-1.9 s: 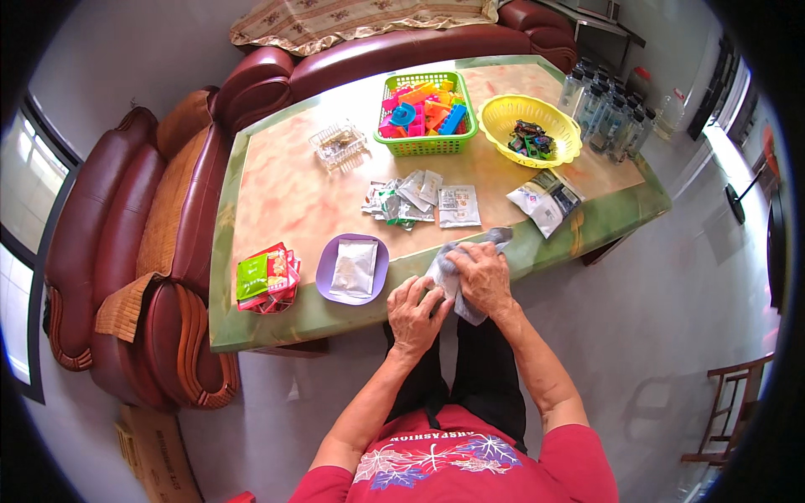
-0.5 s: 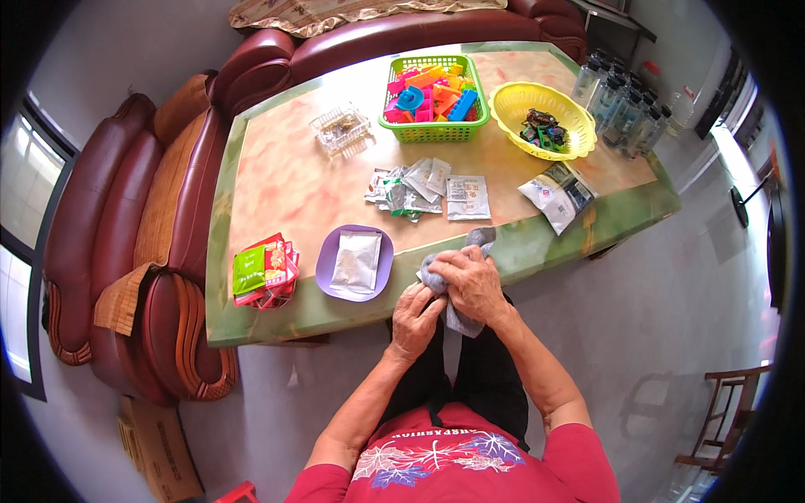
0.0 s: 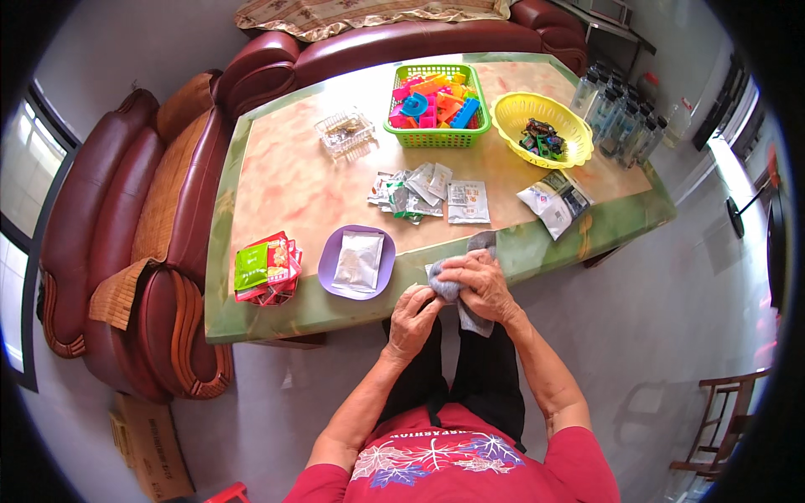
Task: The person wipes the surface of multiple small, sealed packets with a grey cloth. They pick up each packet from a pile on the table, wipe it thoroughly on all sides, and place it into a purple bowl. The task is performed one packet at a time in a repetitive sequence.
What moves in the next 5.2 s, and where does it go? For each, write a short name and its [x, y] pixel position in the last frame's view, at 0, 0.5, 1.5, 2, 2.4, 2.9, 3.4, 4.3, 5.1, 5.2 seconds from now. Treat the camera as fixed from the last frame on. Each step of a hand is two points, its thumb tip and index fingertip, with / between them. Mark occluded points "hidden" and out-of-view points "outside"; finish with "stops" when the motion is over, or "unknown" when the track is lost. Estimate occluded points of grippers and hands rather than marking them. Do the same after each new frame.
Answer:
grey cloth: [458, 282] [453, 271] [484, 274] [439, 284] [447, 282] [485, 284] [444, 277] [443, 291] [443, 335] [434, 312]
white sealed packet: [430, 270] [435, 274] [444, 280] [444, 281] [445, 281] [445, 282] [436, 280] [417, 277] [426, 294] [431, 285]
left hand: [437, 305]/[441, 299] [439, 305]/[439, 300] [440, 300]/[441, 296] [418, 267]/[428, 265] [420, 268]/[429, 264] [415, 261]/[428, 257] [420, 262]/[440, 250] [417, 284]/[425, 264] [391, 288]/[426, 268] [393, 288]/[432, 268]
right hand: [461, 285]/[441, 276] [444, 274]/[433, 262] [478, 275]/[469, 255] [434, 288]/[417, 263] [444, 288]/[431, 262] [482, 291]/[473, 266] [444, 283]/[435, 257] [450, 303]/[443, 271] [441, 342]/[421, 323] [438, 330]/[419, 309]

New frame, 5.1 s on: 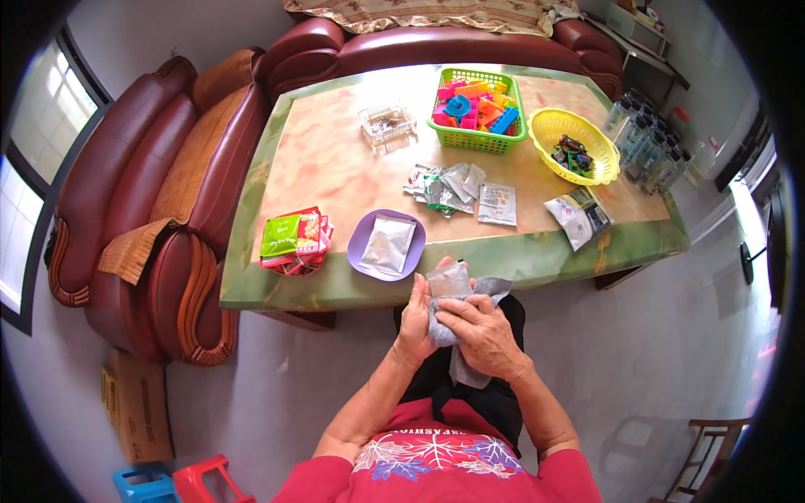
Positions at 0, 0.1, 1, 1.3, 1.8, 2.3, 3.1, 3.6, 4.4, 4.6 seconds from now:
grey cloth: [460, 324] [455, 301] [470, 293] [473, 297] [450, 331] [502, 278] [521, 262] stops
white sealed packet: [449, 284] [455, 276] [437, 281] [441, 287] [426, 278] [397, 243] stops
white packet with orange lettering: [497, 204] [497, 204] [497, 204] [497, 204] [497, 204] [497, 204] [496, 203] [491, 229] stops
left hand: [417, 273]/[452, 259] [418, 273]/[457, 259] [424, 275]/[439, 255] [426, 277]/[442, 258] [420, 276]/[425, 256] [392, 236]/[381, 222] [482, 245]/[494, 218] [484, 267]/[485, 247] [452, 196]/[451, 185] [495, 271]/[497, 240]
right hand: [457, 332]/[441, 311] [456, 320]/[441, 296] [465, 308]/[456, 280] [475, 308]/[464, 274] [450, 340]/[430, 315] [507, 283]/[499, 256] [521, 265]/[522, 240] stops

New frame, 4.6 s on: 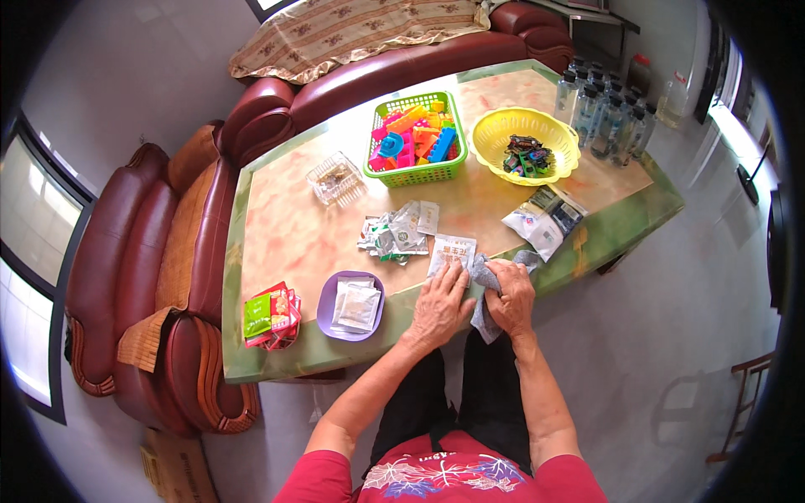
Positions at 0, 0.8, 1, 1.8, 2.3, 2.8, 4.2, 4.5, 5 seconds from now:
grey cloth: [489, 284] [460, 279] [454, 299] [501, 308] [490, 305] [456, 306] [510, 292] [454, 317] [443, 309]
white packet with orange lettering: [452, 259] [441, 300] [443, 299] [454, 297] [452, 300] [441, 289] [457, 299] [448, 301] [433, 305]
left hand: [470, 301]/[464, 271] [453, 342]/[449, 319] [451, 341]/[449, 319] [453, 331]/[444, 313] [466, 342]/[464, 312] [467, 353]/[462, 317] [453, 310]/[453, 295] [435, 311]/[446, 298] [418, 295]/[440, 283]
right hand: [492, 287]/[488, 264] [453, 286]/[449, 266] [451, 309]/[437, 297] [486, 321]/[477, 297] [485, 308]/[470, 287] [453, 316]/[437, 302] [506, 289]/[497, 273] [460, 324]/[448, 299] [451, 304]/[446, 276]

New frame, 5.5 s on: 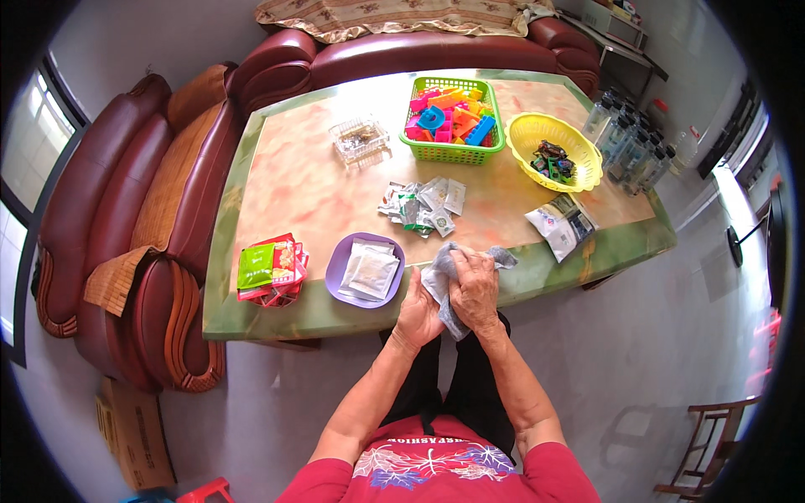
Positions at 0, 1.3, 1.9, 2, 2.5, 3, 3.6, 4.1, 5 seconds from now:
grey cloth: [453, 274] [481, 307] [456, 325] [461, 336] [453, 295] [509, 293] [511, 298] [488, 324] [464, 362]
white packet with orange lettering: [433, 284] [448, 286] [450, 281] [453, 286] [445, 270] [468, 301] [485, 282] [461, 302] [443, 305]
left hand: [414, 267]/[450, 257] [426, 270]/[450, 256] [435, 273]/[457, 269] [437, 278]/[452, 270] [422, 272]/[447, 267] [453, 282]/[463, 274] [468, 291]/[459, 270] [439, 297]/[456, 283] [429, 298]/[427, 290]
right hand: [452, 276]/[454, 251] [484, 302]/[474, 273] [457, 335]/[443, 316] [467, 347]/[449, 328] [447, 314]/[438, 292] [505, 283]/[509, 263] [501, 295]/[515, 275] [483, 323]/[485, 296] [468, 372]/[449, 353]

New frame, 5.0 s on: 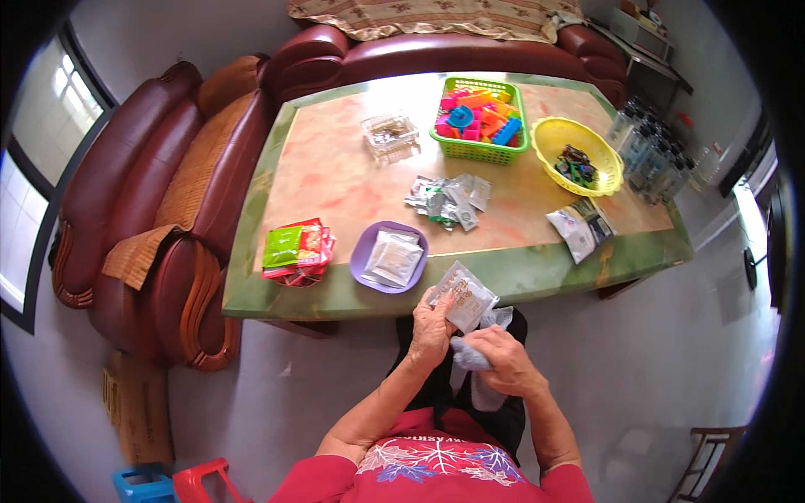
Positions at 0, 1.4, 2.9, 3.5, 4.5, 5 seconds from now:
grey cloth: [478, 353] [503, 282] [480, 285] [505, 302] [480, 292] [488, 292]
white packet with orange lettering: [462, 297] [377, 254] stops
small silver sachet: [467, 218] [467, 221] hidden [462, 280] [453, 286] [461, 283]
left hand: [448, 288]/[447, 282] [476, 259]/[475, 233] [455, 316]/[460, 292] [460, 314]/[462, 294] [454, 309]/[453, 303] [450, 280]/[451, 281]
right hand: [480, 365]/[464, 343] [498, 278]/[505, 257] [472, 292]/[461, 271] [504, 306]/[489, 288] [475, 301]/[465, 282] [488, 288]/[486, 263]

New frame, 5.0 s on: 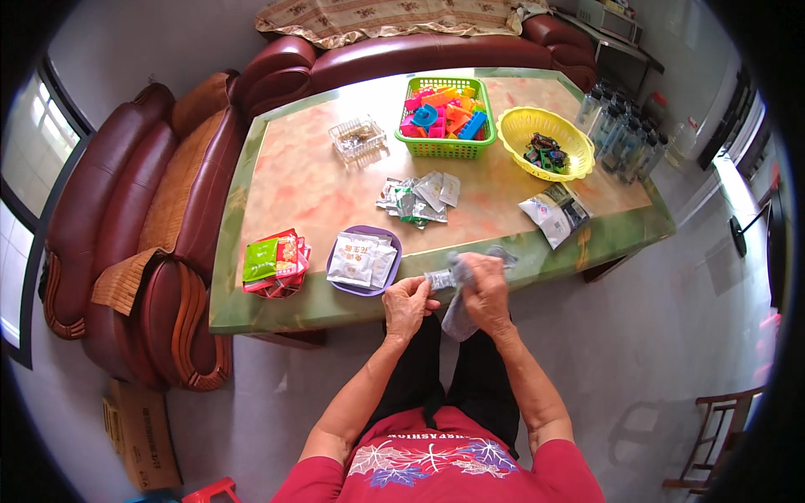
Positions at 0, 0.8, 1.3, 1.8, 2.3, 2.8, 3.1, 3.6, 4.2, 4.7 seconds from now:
grey cloth: [468, 287] [456, 290] [448, 288] [487, 300] [465, 261] [445, 277] [465, 272] [473, 269] stops
left hand: [429, 278]/[431, 279] [429, 278]/[432, 284] [427, 279]/[431, 284] [432, 278]/[434, 284] [430, 279]/[432, 285] [430, 278]/[433, 282] [433, 279]/[434, 284] [434, 280]/[435, 282] [426, 279]/[426, 279] [370, 241]/[366, 240]
right hand: [468, 283]/[463, 258] [460, 304]/[439, 286] [452, 297]/[437, 272] [485, 285]/[478, 265] [460, 275]/[454, 258] [450, 288]/[437, 273] [464, 280]/[457, 271] [476, 278]/[466, 269] [478, 272]/[471, 260] [477, 276]/[470, 262]

